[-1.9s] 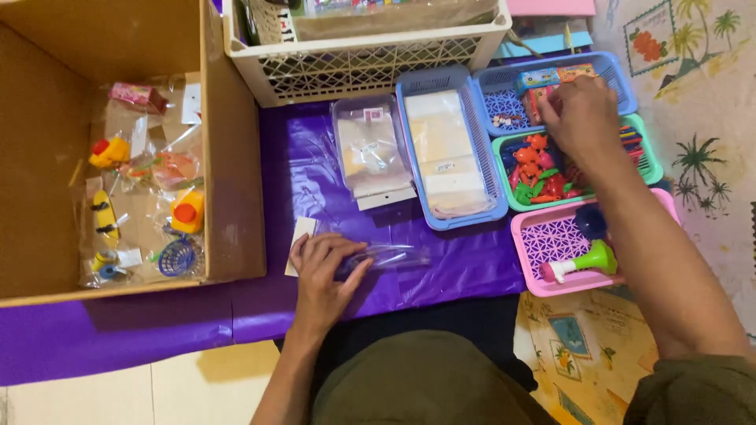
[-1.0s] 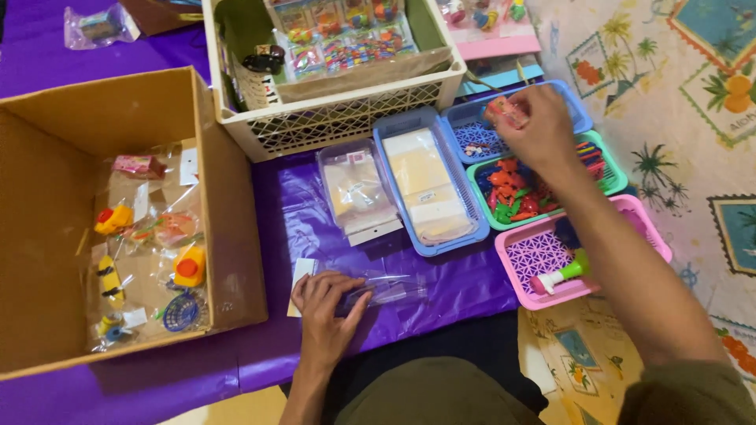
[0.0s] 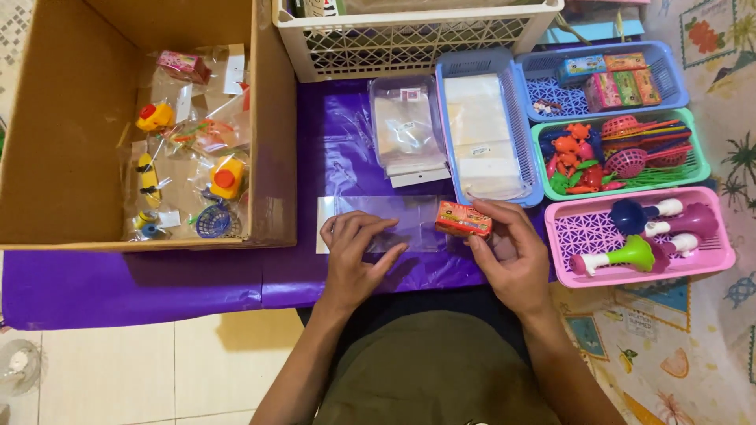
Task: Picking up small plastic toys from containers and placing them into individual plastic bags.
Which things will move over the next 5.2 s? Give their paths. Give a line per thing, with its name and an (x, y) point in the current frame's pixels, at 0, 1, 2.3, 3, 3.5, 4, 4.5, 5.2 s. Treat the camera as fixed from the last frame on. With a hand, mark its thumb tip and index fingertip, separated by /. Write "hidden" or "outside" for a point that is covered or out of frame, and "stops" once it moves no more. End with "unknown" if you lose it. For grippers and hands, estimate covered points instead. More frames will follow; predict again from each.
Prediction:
small orange toy box: (463, 220) (450, 238) (447, 238) (437, 232) (432, 237) (421, 249) (445, 244) (440, 250)
left hand: (405, 245)/(395, 223) (435, 256)/(425, 209) (424, 249)/(422, 213) (424, 245)/(418, 210) (420, 247)/(418, 218) (422, 274)/(411, 223) (433, 271)/(434, 228) (427, 264)/(433, 238)
right hand: (472, 235)/(479, 204) (465, 252)/(471, 213) (464, 251)/(469, 219) (445, 248)/(457, 211) (438, 247)/(444, 219) (428, 255)/(430, 227) (433, 261)/(448, 236) (439, 261)/(449, 231)

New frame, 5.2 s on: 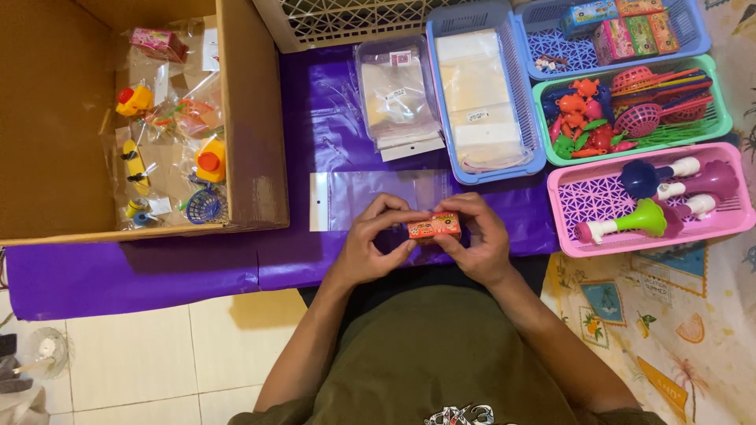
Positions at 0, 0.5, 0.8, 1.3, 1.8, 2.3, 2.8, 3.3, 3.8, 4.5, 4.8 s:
small orange toy box: (433, 226) (412, 230) (430, 224) (427, 222) (441, 213) (449, 215) (446, 218) (451, 214) (455, 210) (457, 210) (462, 210)
left hand: (420, 241)/(425, 214) (417, 252)/(407, 207) (418, 236)/(416, 205) (418, 233)/(418, 204) (414, 225)/(419, 207) (411, 208)/(414, 196) (413, 212)/(416, 210) (414, 212)/(412, 205) (421, 218)/(419, 212) (413, 209)/(412, 207) (407, 205)/(406, 202)
right hand: (433, 237)/(443, 205) (423, 237)/(425, 206) (428, 228)/(431, 202) (425, 231)/(428, 202) (443, 227)/(451, 195) (446, 226)/(453, 201) (444, 227)/(444, 207) (451, 223)/(448, 201) (456, 220)/(453, 198) (459, 218)/(457, 197) (458, 219)/(464, 199)

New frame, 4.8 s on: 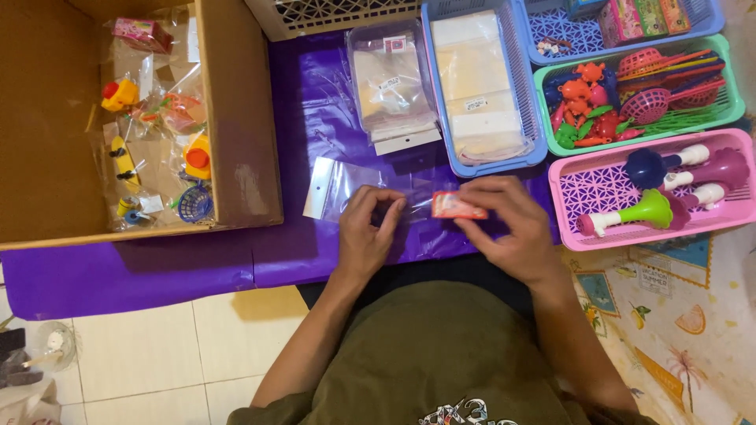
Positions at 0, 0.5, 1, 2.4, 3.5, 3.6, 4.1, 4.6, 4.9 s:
small orange toy box: (458, 207) (435, 208) (443, 202) (422, 213) (396, 204) (395, 204) (407, 219) (386, 215) (388, 238)
clear plastic bag with white header: (376, 198) (371, 194) (368, 197) (378, 198) (392, 210) (391, 210) (407, 218) (408, 214) (406, 223)
left hand: (402, 201)/(401, 198) (404, 204)/(404, 200) (396, 202)/(397, 200) (412, 221)/(415, 207) (423, 249)/(438, 241) (424, 251)/(439, 243) (420, 226)/(425, 213) (396, 213)/(381, 198) (402, 221)/(369, 202)
right hand: (455, 215)/(460, 195) (435, 218)/(436, 198) (442, 212)/(441, 197) (433, 223)/(440, 181) (422, 227)/(418, 196) (421, 225)/(417, 206) (428, 223)/(430, 216) (501, 199)/(476, 175) (414, 280)/(426, 235)

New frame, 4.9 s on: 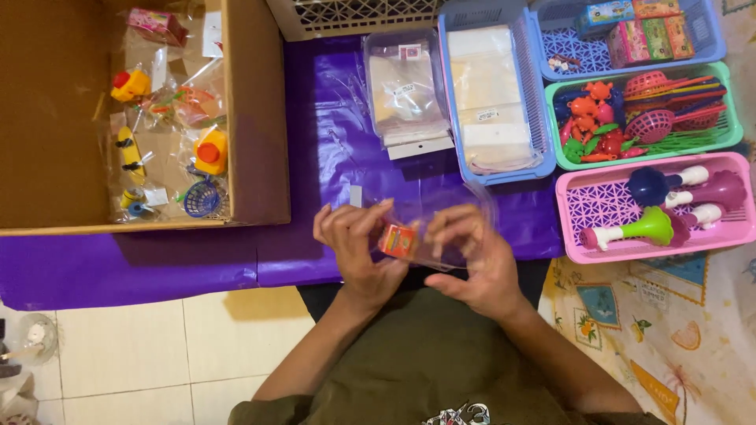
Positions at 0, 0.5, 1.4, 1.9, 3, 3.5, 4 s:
small orange toy box: (399, 241) (414, 230) (421, 251) (423, 256) (383, 253) stops
clear plastic bag with white header: (419, 227) (430, 219) (424, 231) (425, 239) (379, 242) (381, 252) (379, 243)
left hand: (413, 224)/(383, 204) (439, 263)/(408, 205) (404, 225)/(414, 218) (401, 236)/(417, 219) (359, 203)/(362, 199) (360, 212)/(363, 203) (356, 211)/(359, 205)
right hand: (425, 284)/(437, 240) (445, 235)/(444, 226) (444, 234)/(444, 220) (450, 219)/(456, 223) (399, 207)/(407, 209) (403, 195)/(405, 194) (397, 192)/(398, 191)

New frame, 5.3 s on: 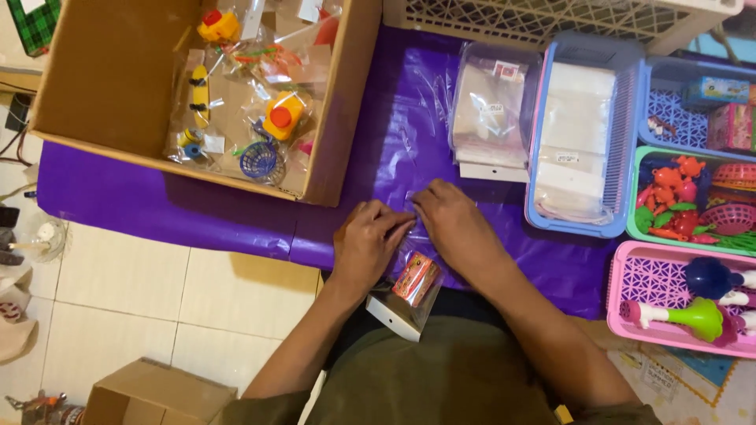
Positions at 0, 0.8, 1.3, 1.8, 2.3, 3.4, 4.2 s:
thin clear adhesive backing strip: hidden hidden (474, 241) (501, 237) (438, 112) hidden hidden
left hand: (409, 222)/(410, 220) (404, 222)/(406, 221) (406, 223)/(407, 220) (407, 224)/(403, 215) (404, 224)/(402, 219) (402, 219)/(400, 210) (415, 218)/(422, 189)
right hand: (416, 207)/(415, 205) (418, 198)/(424, 199) (484, 212)/(483, 212) (509, 204)/(509, 201) (436, 99)/(443, 91) (444, 223)/(456, 195) (443, 231)/(453, 214)

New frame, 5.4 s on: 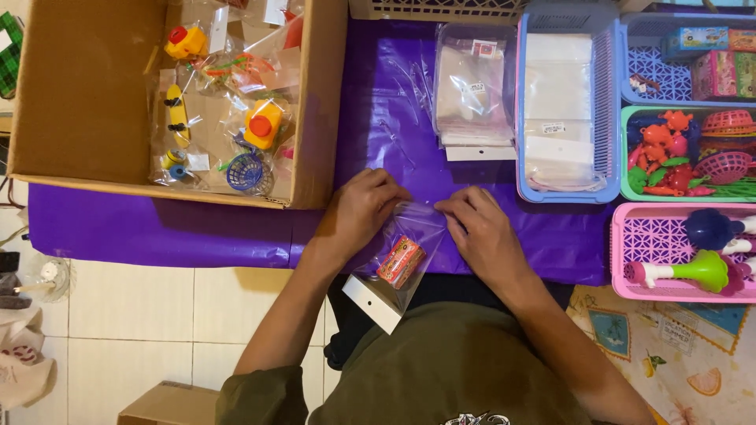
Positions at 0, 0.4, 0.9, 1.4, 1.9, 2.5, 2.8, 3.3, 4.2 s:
small orange toy box: (400, 262) (395, 262) (387, 262) (386, 264) (388, 265) (389, 265) (388, 264) (387, 263) (449, 269)
clear plastic bag with white header: (398, 264) (392, 265) (383, 266) (381, 268) (384, 268) (385, 266) (386, 265) (384, 266) (444, 259)
left hand: (402, 201)/(408, 202) (399, 202)/(401, 210) (398, 198)/(392, 211) (392, 211)/(394, 214) (375, 226)/(382, 220) (371, 235)/(395, 211) (371, 237)/(393, 211) (410, 212)/(407, 195) (445, 244)/(440, 237)
right hand: (448, 213)/(436, 208) (445, 220)/(434, 216) (438, 229)/(432, 225) (435, 234)/(433, 232) (446, 246)/(437, 234) (454, 240)/(421, 222) (468, 244)/(433, 229) (466, 253)/(435, 232) (468, 252)/(468, 251)

